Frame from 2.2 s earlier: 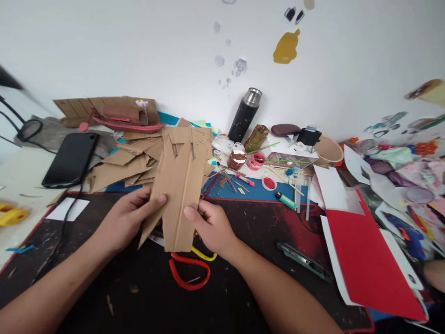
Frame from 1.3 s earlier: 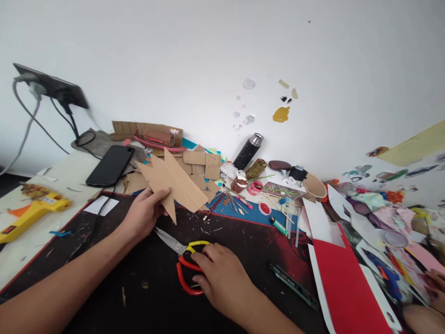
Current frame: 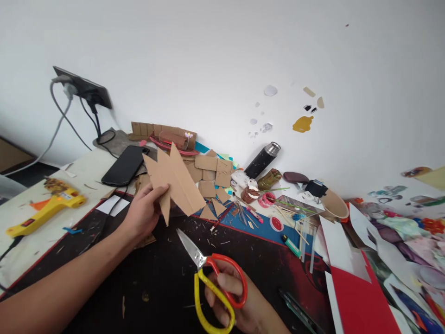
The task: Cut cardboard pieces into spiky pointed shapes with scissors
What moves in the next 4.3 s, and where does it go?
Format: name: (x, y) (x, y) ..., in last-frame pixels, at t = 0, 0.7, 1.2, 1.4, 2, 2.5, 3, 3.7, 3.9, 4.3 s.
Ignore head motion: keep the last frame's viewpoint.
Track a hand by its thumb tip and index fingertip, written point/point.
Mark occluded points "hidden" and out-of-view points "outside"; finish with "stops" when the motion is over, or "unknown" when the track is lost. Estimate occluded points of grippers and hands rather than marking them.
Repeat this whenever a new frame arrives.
spiky cardboard piece: (172, 181) (172, 180) (174, 182) (173, 182) (168, 176) (165, 174) (169, 179) stops
scissors with red and yellow handles: (207, 273) (205, 260) (184, 266) (187, 264) (196, 253) (192, 239) (195, 241) (196, 241) (195, 242) (199, 245)
left hand: (173, 187)/(166, 186) (171, 183)/(165, 187) (170, 182)/(162, 194) (171, 183)/(160, 195) (167, 180)/(154, 191) (165, 178)/(153, 190) (168, 183)/(155, 192) stops
right hand: (218, 275)/(200, 273) (219, 251)/(184, 272) (178, 305)/(163, 271) (187, 297)/(167, 268) (203, 277)/(176, 256) (199, 258)/(174, 243) (204, 257)/(175, 242) (204, 245)/(176, 240) (205, 243)/(177, 246) (209, 237)/(178, 249)

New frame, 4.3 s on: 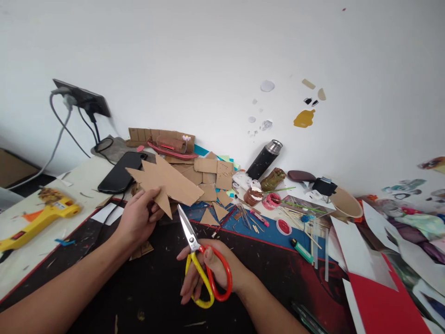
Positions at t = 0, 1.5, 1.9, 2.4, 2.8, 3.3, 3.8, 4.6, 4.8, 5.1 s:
spiky cardboard piece: (165, 182) (165, 182) (160, 177) (168, 180) (177, 190) (182, 193) (186, 196) stops
left hand: (164, 186)/(151, 197) (164, 187)/(150, 197) (160, 184)/(146, 194) (170, 187)/(155, 197) (180, 195)/(170, 201) (184, 201)/(182, 199) (187, 203)/(177, 209) (188, 203)/(173, 212) stops
right hand: (209, 243)/(177, 258) (210, 266)/(169, 256) (202, 252)/(171, 263) (194, 251)/(172, 260) (192, 251)/(176, 259) (193, 249)/(178, 257) (193, 249)/(177, 258) (192, 249)/(180, 263) (190, 249)/(182, 265) (188, 249)/(180, 263)

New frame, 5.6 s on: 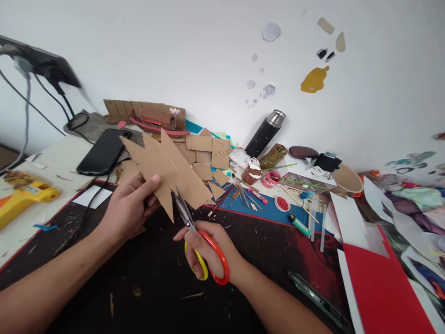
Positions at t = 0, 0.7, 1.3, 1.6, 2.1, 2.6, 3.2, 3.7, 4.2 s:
spiky cardboard piece: (166, 172) (170, 173) (155, 165) (150, 161) (134, 149) (142, 153) (176, 175) (168, 173) (145, 159)
scissors with red and yellow handles: (194, 233) (196, 232) (195, 232) (194, 232) (193, 235) (210, 218) (220, 212) (220, 214) (209, 222)
left hand: (169, 175)/(154, 190) (178, 186)/(167, 191) (162, 171)/(148, 180) (154, 166)/(141, 176) (142, 160)/(126, 174) (149, 163)/(139, 169) (180, 188)/(173, 204) (182, 196)/(172, 221) (168, 176)/(164, 201)
right hand: (183, 230)/(176, 242) (183, 227)/(177, 241) (182, 229)/(178, 241) (181, 230)/(177, 241) (179, 235)/(176, 243) (203, 211)/(191, 220) (207, 203)/(206, 213) (208, 205)/(203, 214) (196, 217)/(190, 224)

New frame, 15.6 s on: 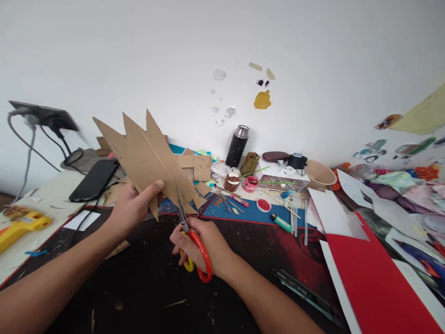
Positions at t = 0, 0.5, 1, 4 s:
right hand: (162, 238)/(174, 239) (172, 229)/(183, 242) (177, 229)/(183, 243) (174, 231)/(182, 242)

